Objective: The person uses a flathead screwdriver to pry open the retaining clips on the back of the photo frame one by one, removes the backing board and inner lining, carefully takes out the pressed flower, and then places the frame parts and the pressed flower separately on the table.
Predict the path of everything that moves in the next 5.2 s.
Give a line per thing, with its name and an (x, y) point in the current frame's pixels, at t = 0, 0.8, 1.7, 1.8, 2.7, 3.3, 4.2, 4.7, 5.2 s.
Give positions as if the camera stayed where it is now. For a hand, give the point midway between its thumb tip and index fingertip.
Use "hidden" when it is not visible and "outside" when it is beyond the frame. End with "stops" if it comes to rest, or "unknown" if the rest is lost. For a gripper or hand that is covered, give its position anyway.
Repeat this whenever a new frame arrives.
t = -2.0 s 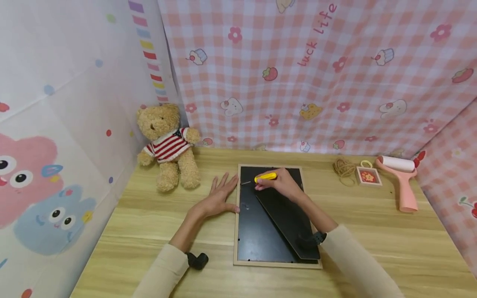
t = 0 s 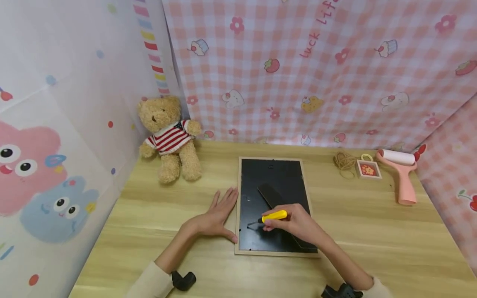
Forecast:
yellow-handled flathead screwdriver: (268, 218) (262, 227) (244, 220) (244, 220) (294, 160) (309, 168) (356, 209) (356, 221) (355, 234)
wooden photo frame: (275, 204) (275, 204) (275, 204) (275, 204) (275, 204) (274, 205) (280, 198) (285, 200) (287, 201)
black backing board with stand: (275, 203) (275, 203) (275, 203) (275, 203) (275, 203) (274, 204) (280, 197) (285, 199) (287, 201)
left hand: (236, 212) (237, 212) (237, 212) (237, 212) (239, 226) (234, 221) (228, 197) (238, 180) (239, 196)
right hand: (261, 216) (255, 224) (239, 224) (239, 224) (284, 162) (301, 168) (331, 206) unknown

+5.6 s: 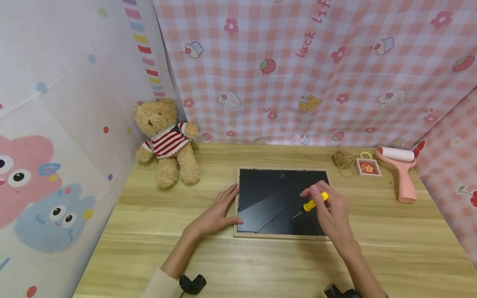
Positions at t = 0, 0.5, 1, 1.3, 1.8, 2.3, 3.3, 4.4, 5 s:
yellow-handled flathead screwdriver: (311, 204) (273, 202) (261, 204) (260, 204) (254, 199) (260, 204) (258, 201) (239, 198) (255, 175)
right hand: (302, 190) (270, 196) (254, 203) (253, 203) (246, 201) (251, 202) (249, 200) (234, 201) (247, 178)

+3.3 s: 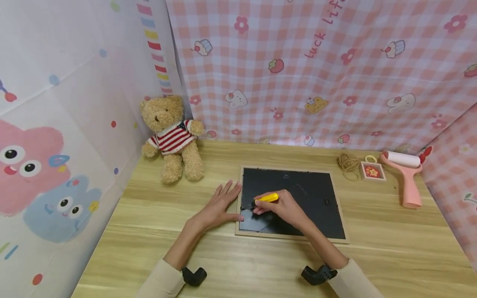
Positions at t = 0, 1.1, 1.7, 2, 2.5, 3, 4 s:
yellow-handled flathead screwdriver: (262, 200) (243, 197) (259, 175) (263, 175) (260, 173) (254, 168) (244, 164)
right hand: (253, 199) (238, 200) (251, 178) (256, 173) (253, 172) (247, 170) (240, 169)

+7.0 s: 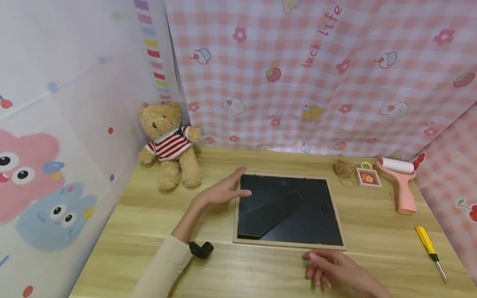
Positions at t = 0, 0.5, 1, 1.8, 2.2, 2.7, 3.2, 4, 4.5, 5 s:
wooden photo frame: (286, 209) (283, 217) (274, 225) (265, 217) stops
black backing board with stand: (286, 209) (283, 217) (274, 225) (265, 217) stops
left hand: (247, 179) (243, 183) (231, 204) (229, 208) (228, 208) (229, 208) (228, 207) (231, 216) stops
right hand: (305, 255) (296, 254) (307, 240) (296, 208) (292, 204) (274, 212) (274, 212) (275, 210) (290, 202) (292, 205)

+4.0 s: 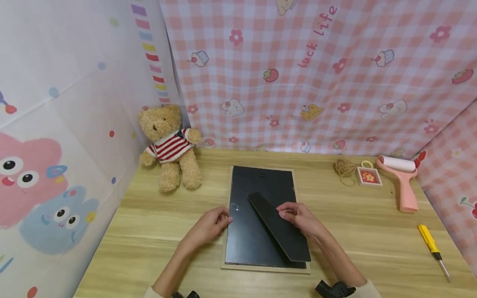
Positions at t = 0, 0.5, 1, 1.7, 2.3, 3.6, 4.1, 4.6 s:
black backing board with stand: (265, 214) (264, 214) (264, 214) (267, 210) (286, 207) (378, 252) (386, 252) (388, 252)
left hand: (231, 216) (229, 217) (229, 217) (233, 208) (249, 203) (336, 265) (344, 250) (340, 252)
right hand: (275, 210) (290, 202) (292, 205) (296, 203) (316, 197) (395, 239) unknown

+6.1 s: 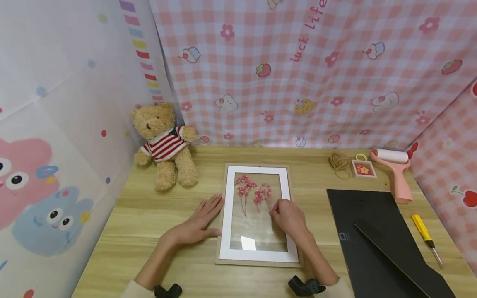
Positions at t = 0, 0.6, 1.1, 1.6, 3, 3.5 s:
pale pink pressed flower sprig: (266, 195) (263, 196) (265, 195) (268, 193) (322, 161) (320, 160)
right hand: (270, 210) (272, 211) (272, 210) (274, 208) (324, 176) (323, 174)

